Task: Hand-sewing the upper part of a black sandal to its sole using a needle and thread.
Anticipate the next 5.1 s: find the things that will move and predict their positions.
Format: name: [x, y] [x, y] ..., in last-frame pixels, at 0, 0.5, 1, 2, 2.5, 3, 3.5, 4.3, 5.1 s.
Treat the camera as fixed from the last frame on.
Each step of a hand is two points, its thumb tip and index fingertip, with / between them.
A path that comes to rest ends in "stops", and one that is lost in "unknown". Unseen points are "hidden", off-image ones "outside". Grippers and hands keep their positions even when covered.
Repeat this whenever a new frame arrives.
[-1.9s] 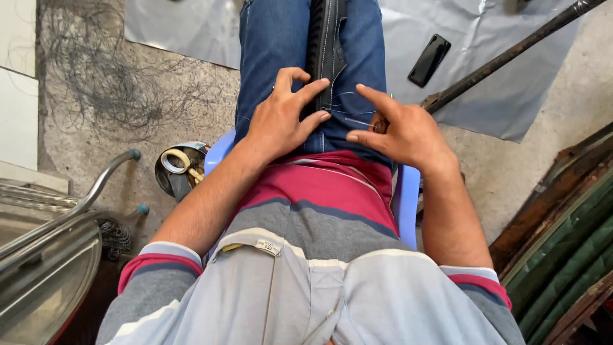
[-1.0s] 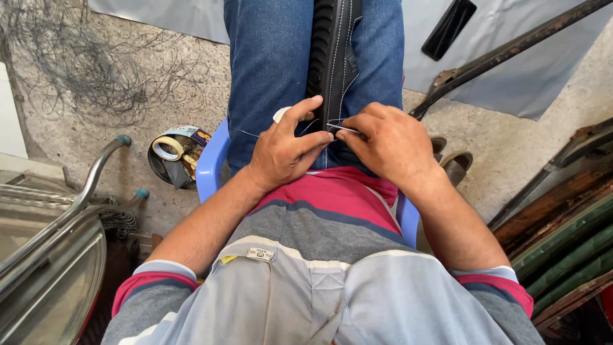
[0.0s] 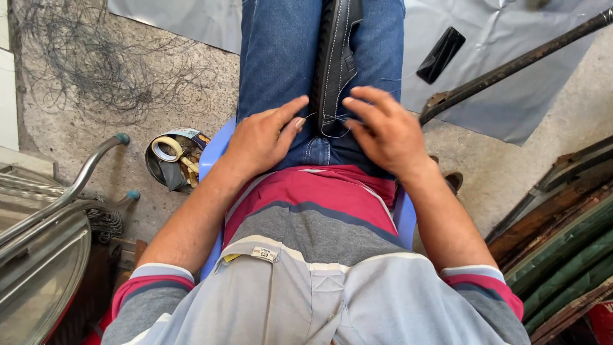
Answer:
sewing awl with dark handle: [360, 109] [364, 102] [363, 106] hidden hidden hidden hidden [321, 102] [319, 104]
white sewing thread: [335, 118] [307, 112] [308, 110] [309, 107] hidden hidden hidden [310, 109] [313, 109]
left hand: [300, 120]/[307, 98] [283, 130]/[295, 138] [313, 132]/[311, 89] [309, 119]/[315, 77] [314, 126]/[319, 76] [315, 125]/[319, 77] [321, 125]/[323, 74] [319, 134]/[308, 68] [304, 112]/[305, 96]
right hand: [354, 117]/[351, 104] [336, 102]/[336, 95] [336, 100]/[336, 94] [348, 119]/[330, 100] [355, 115]/[329, 102] [354, 117]/[331, 104] [352, 115]/[330, 102] [338, 108]/[331, 103] [339, 113]/[327, 98]

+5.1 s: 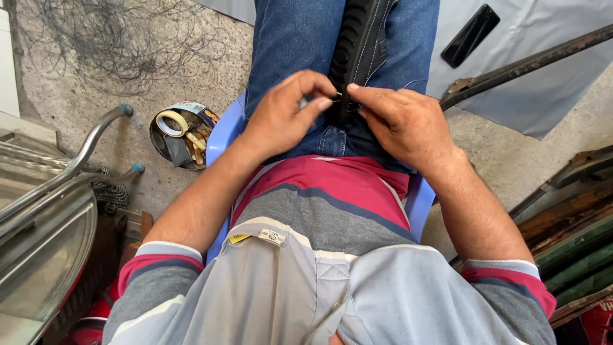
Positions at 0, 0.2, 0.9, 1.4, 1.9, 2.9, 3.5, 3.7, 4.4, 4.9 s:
black sandal: [360, 50] [361, 49] [364, 45] [365, 38] [361, 48] [361, 48] [360, 48] [359, 48] [355, 53] [363, 46]
sewing awl with dark handle: [342, 95] [341, 93] [397, 93] [419, 109] hidden hidden [395, 87] [394, 91] [441, 123] [363, 95]
white sewing thread: [335, 100] [338, 98] [369, 97] [374, 92] [359, 107] [364, 99] [409, 29] [406, 31] [372, 104] hidden
left hand: [325, 103]/[327, 85] [329, 107]/[327, 86] [355, 114]/[363, 73] [359, 101]/[362, 93] [344, 113]/[350, 111] [319, 104]/[326, 88] [301, 123]/[315, 142] [338, 123]/[341, 73] [296, 87]/[304, 78] [333, 106]/[343, 52]
right hand: [363, 106]/[352, 89] [363, 107]/[355, 86] [415, 108]/[396, 75] [390, 120]/[400, 66] [365, 96]/[374, 97] [388, 96]/[387, 75] [362, 84]/[362, 77] [362, 85]/[362, 78] [407, 122]/[404, 113] [378, 108]/[365, 85]

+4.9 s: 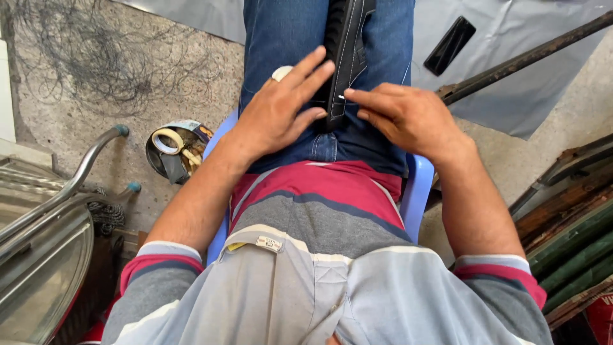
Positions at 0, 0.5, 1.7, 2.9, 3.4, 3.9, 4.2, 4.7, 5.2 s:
black sandal: [345, 54] [345, 48] [346, 47] [344, 49] [349, 46] [346, 46] [346, 49] [354, 44] [348, 50]
sewing awl with dark handle: [349, 100] hidden hidden hidden hidden hidden [400, 82] [401, 115] hidden
white sewing thread: hidden hidden hidden [318, 103] [328, 96] [354, 99] [369, 100] [369, 95] [354, 98]
left hand: [321, 112]/[327, 60] [326, 118]/[332, 64] [329, 119]/[333, 65] [301, 110]/[306, 97] [320, 98]/[322, 79] [314, 107]/[335, 64] [321, 99]/[349, 70] [352, 99]/[350, 94] [346, 110]/[348, 105]
right hand: [364, 111]/[350, 90] [366, 101]/[346, 91] [367, 104]/[346, 91] [352, 98]/[345, 85] [350, 99]/[339, 82] [358, 111]/[340, 82] [411, 103]/[390, 66] [380, 122]/[380, 82] [361, 95]/[372, 107]

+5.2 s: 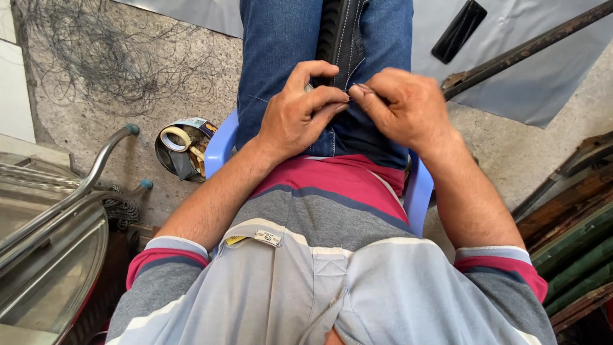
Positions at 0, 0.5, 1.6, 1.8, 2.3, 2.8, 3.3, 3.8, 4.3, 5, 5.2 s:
black sandal: [340, 46] [338, 50] [337, 48] [338, 50] [339, 54] [334, 64] [333, 64] [335, 63] [337, 63] stops
sewing awl with dark handle: hidden hidden [371, 87] [369, 86] [386, 114] [372, 145] [340, 109] hidden hidden hidden [324, 98]
white sewing thread: [349, 94] [346, 109] [401, 55] [400, 54] [344, 102] [391, 98] [291, 110] hidden hidden hidden hidden
left hand: [341, 106]/[343, 101] [326, 114]/[328, 112] [326, 119]/[320, 68] [317, 110]/[321, 70] [345, 128]/[315, 58] [335, 137]/[316, 79] [262, 86]/[252, 67] [322, 119]/[320, 62] [321, 121]/[324, 63] [325, 122]/[330, 63] [327, 122]/[331, 62]
right hand: [355, 91]/[368, 103] [381, 105]/[380, 107] [344, 78]/[343, 74] [342, 79]/[342, 75] [357, 113]/[356, 110] [346, 142]/[343, 140] [365, 117]/[343, 103] [361, 107]/[336, 97] [358, 115]/[337, 99] [356, 104]/[338, 98] [349, 103]/[338, 99]

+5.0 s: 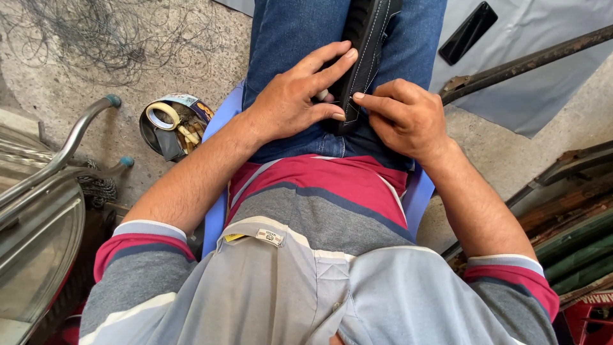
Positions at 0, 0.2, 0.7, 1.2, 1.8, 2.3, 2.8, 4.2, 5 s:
sewing awl with dark handle: hidden [343, 94] [343, 94] hidden hidden [397, 95] [377, 109] [386, 95] [397, 123]
white sewing thread: hidden hidden [321, 109] [344, 109] [363, 103] [379, 98] [357, 111] [332, 112] [320, 99]
left hand: [339, 119]/[355, 56] [341, 119]/[356, 56] [295, 128]/[300, 120] [323, 117]/[330, 108] [323, 107]/[357, 68] [365, 113]/[368, 92] [343, 124]/[349, 120] [325, 113]/[336, 94] [274, 80]/[289, 79]
right hand: [374, 104]/[358, 95] [369, 102]/[358, 96] [367, 105]/[350, 91] [367, 109]/[354, 80] [375, 122]/[355, 87] [416, 116]/[402, 77] [367, 112]/[370, 110] [364, 82]/[363, 74] [378, 124]/[377, 102]

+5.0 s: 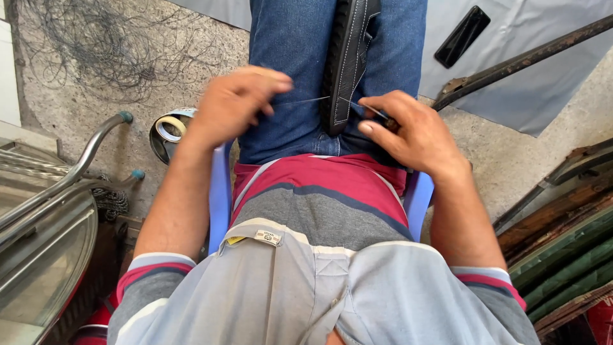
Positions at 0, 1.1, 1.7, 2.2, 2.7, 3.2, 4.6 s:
black sandal: [347, 58] [348, 58] [347, 62] [350, 62] [362, 46] [353, 54] [343, 44]
sewing awl with dark handle: [385, 118] hidden hidden hidden [334, 93] [338, 89] hidden
white sewing thread: [311, 100] [250, 73] hidden hidden hidden [316, 104] [364, 96]
left hand: [268, 84]/[282, 82] [331, 114]/[337, 59] [334, 114]/[339, 49] [336, 116]/[343, 49] [335, 117]/[344, 53] [290, 118]/[294, 112] [353, 111]/[353, 77]
right hand: [367, 120]/[365, 100] [376, 99]/[346, 87] [359, 105]/[344, 86] [357, 91]/[348, 87] [353, 101]/[352, 94] [356, 98]/[350, 93] [406, 104]/[374, 76]

